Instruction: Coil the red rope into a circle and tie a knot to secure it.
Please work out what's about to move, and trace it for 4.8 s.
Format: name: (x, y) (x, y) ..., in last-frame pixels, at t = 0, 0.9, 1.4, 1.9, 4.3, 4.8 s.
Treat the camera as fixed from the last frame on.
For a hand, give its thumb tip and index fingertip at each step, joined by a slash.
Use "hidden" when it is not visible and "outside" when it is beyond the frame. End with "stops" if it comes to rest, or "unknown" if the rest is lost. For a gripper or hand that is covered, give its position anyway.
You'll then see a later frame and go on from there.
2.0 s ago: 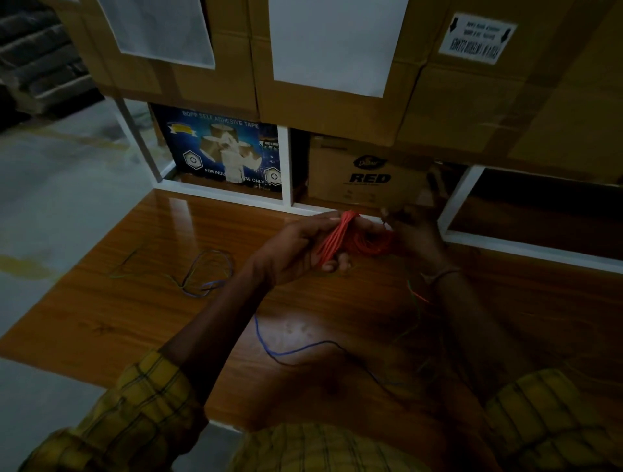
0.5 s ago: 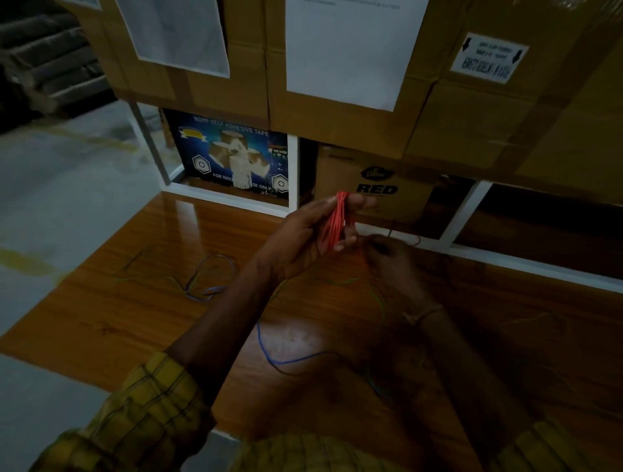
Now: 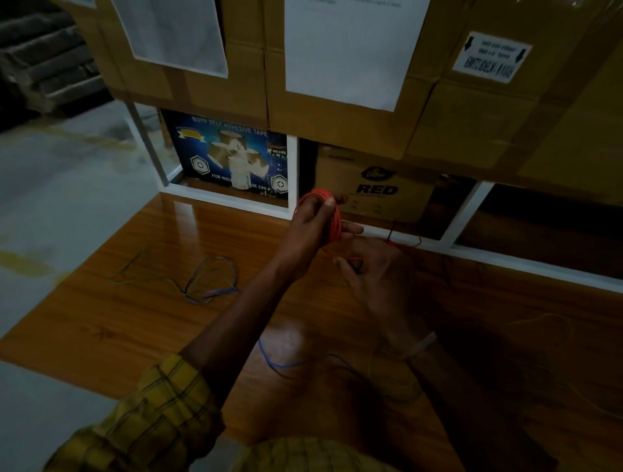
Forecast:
red rope: (331, 214) (354, 229) (331, 243) (340, 267) (446, 290) (449, 298)
left hand: (332, 201)/(341, 199) (336, 200)/(342, 215) (323, 205)/(333, 231) (333, 222)/(332, 243) (432, 270)/(432, 269) (433, 272)/(433, 273)
right hand: (340, 260)/(342, 254) (352, 212)/(362, 215) (345, 252)/(353, 225) (353, 257)/(359, 245) (488, 271)/(488, 270) (466, 297)/(463, 289)

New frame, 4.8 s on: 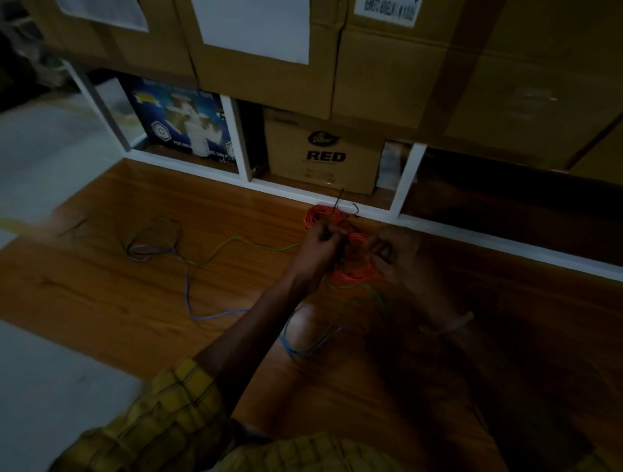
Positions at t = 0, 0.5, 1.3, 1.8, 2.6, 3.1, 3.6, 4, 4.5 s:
red rope: (354, 259) (343, 259) (341, 253) (289, 241) (234, 218) (233, 214) (236, 216) stops
black twist tie: hidden hidden (335, 242) (289, 194) (215, 161) (214, 159) (217, 162) (220, 164) (229, 165)
left hand: (341, 233)/(344, 234) (338, 234)/(344, 235) (333, 220)/(342, 221) (290, 205)/(294, 205) (228, 180)/(232, 180) (225, 175)/(230, 176) (228, 178)/(233, 180) (231, 179)/(234, 180) (238, 180)/(239, 179)
right hand: (371, 259)/(367, 250) (364, 241)/(367, 240) (354, 218)/(375, 199) (300, 204)/(300, 196) (235, 176)/(234, 171) (233, 176)/(233, 169) (237, 180)/(236, 174) (243, 180)/(240, 174) (248, 183)/(259, 174)

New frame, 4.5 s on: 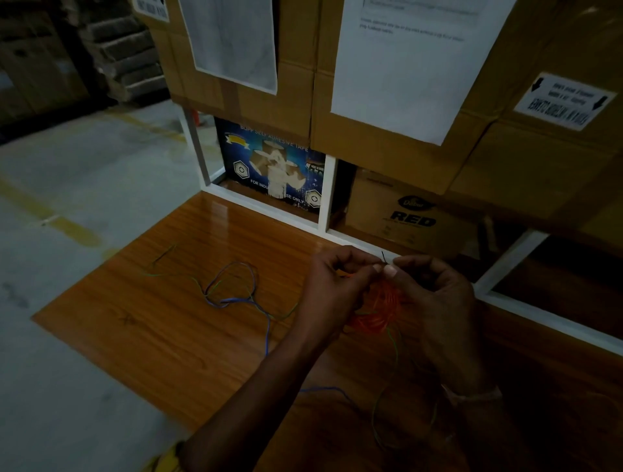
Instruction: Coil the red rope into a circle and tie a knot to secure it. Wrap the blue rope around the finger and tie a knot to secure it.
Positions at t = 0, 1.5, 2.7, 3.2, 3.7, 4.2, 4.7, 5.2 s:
red rope: (375, 308) (395, 301) (541, 342) hidden hidden hidden hidden hidden
blue rope: (269, 324) (269, 324) (269, 324) (269, 324) (269, 324) (230, 363) (200, 282) (217, 248)
thin green rope: (397, 348) (397, 348) (397, 348) (436, 358) (390, 370) (295, 315) (301, 316) (301, 316)
black twist tie: (384, 260) (392, 263) (534, 316) stops
left hand: (376, 267)/(377, 266) (378, 257)/(378, 263) (484, 334)/(485, 333) (446, 326)/(450, 319) (303, 308)/(308, 308) (239, 275)/(244, 286) (210, 301)/(216, 286) (225, 306)/(216, 317)
right hand: (388, 272)/(396, 262) (406, 265)/(400, 269) (531, 339)/(537, 335) (487, 340)/(487, 320) (364, 311)/(363, 299) (284, 297)/(281, 286) (247, 288)/(242, 289) (299, 242)/(285, 243)

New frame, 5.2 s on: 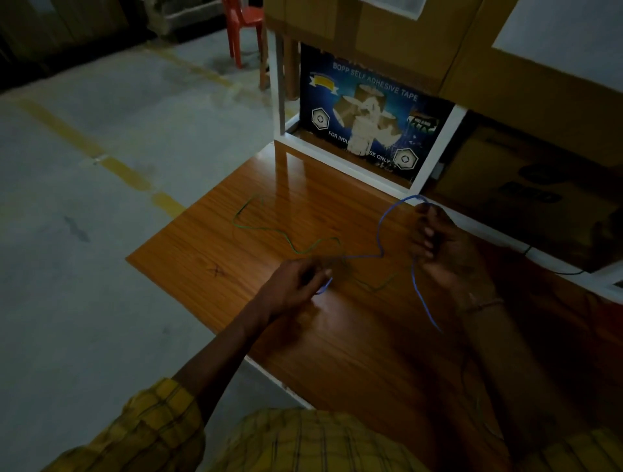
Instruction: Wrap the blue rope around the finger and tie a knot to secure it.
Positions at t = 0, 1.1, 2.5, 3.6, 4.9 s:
blue rope: (389, 212) (466, 299) (487, 290) (497, 296) (524, 286)
left hand: (329, 270)/(319, 281) (362, 261)/(361, 276) (482, 266)/(523, 272) (499, 281)/(532, 292) (524, 261)/(551, 279)
right hand: (428, 210)/(416, 210) (517, 304)/(511, 309) (500, 294)/(490, 307) (545, 277)/(536, 279) (551, 260)/(543, 268)

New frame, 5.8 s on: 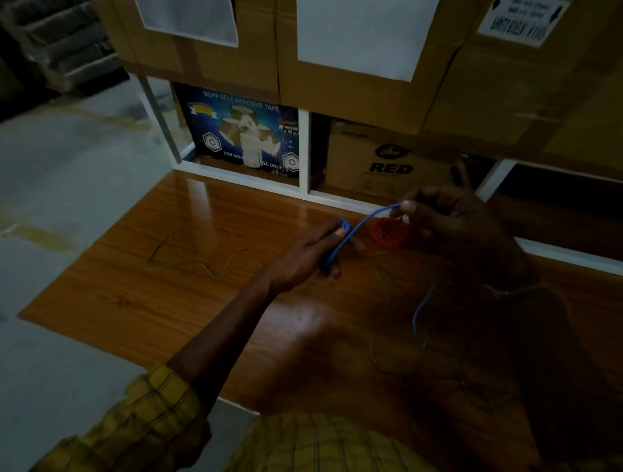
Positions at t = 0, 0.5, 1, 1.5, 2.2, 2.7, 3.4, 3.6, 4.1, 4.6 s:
blue rope: (341, 240) (329, 224) (320, 209) (343, 244) (324, 212) (335, 249) (327, 201) (318, 200) (335, 228) (335, 225)
thin green rope: (386, 292) (386, 292) (386, 292) (386, 292) (386, 292) (386, 292) (383, 352) (378, 352) (352, 375) (352, 375)
left hand: (339, 229)/(353, 232) (323, 211)/(348, 212) (327, 211)/(334, 206) (340, 228)/(363, 234) (329, 207)/(337, 204) (336, 229)/(356, 238) (325, 186)/(340, 184) (331, 199)/(332, 199) (332, 216)/(344, 222) (332, 204)/(360, 223)
right hand: (404, 202)/(393, 212) (363, 238)/(358, 239) (352, 280)/(353, 284) (384, 196)/(382, 201) (342, 285)/(346, 290) (384, 195)/(384, 200) (330, 283)/(317, 264) (343, 286)/(330, 273) (414, 193)/(404, 209) (378, 197)/(371, 205)

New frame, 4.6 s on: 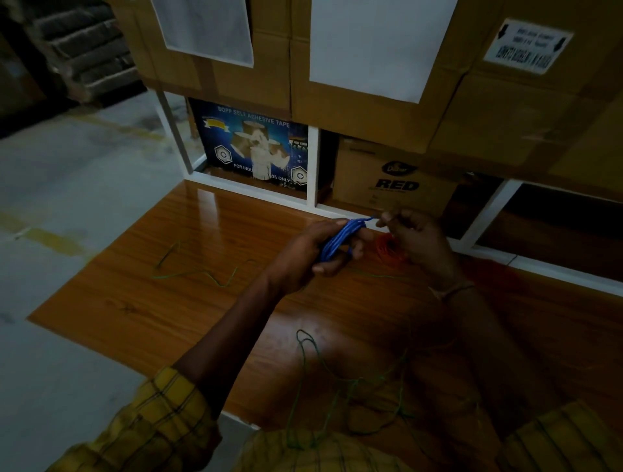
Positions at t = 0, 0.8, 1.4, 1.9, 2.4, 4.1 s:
blue rope: (341, 239) (348, 233) (339, 234) (359, 243) (425, 285) (434, 292)
left hand: (339, 219)/(366, 238) (328, 201)/(341, 226) (315, 201)/(334, 223) (336, 211)/(354, 230) (411, 252)/(420, 269) (429, 265)/(434, 275)
right hand: (385, 214)/(377, 221) (363, 230)/(356, 239) (373, 236)/(353, 241) (376, 257)/(379, 240) (445, 291)/(444, 276) (473, 265)/(469, 264)

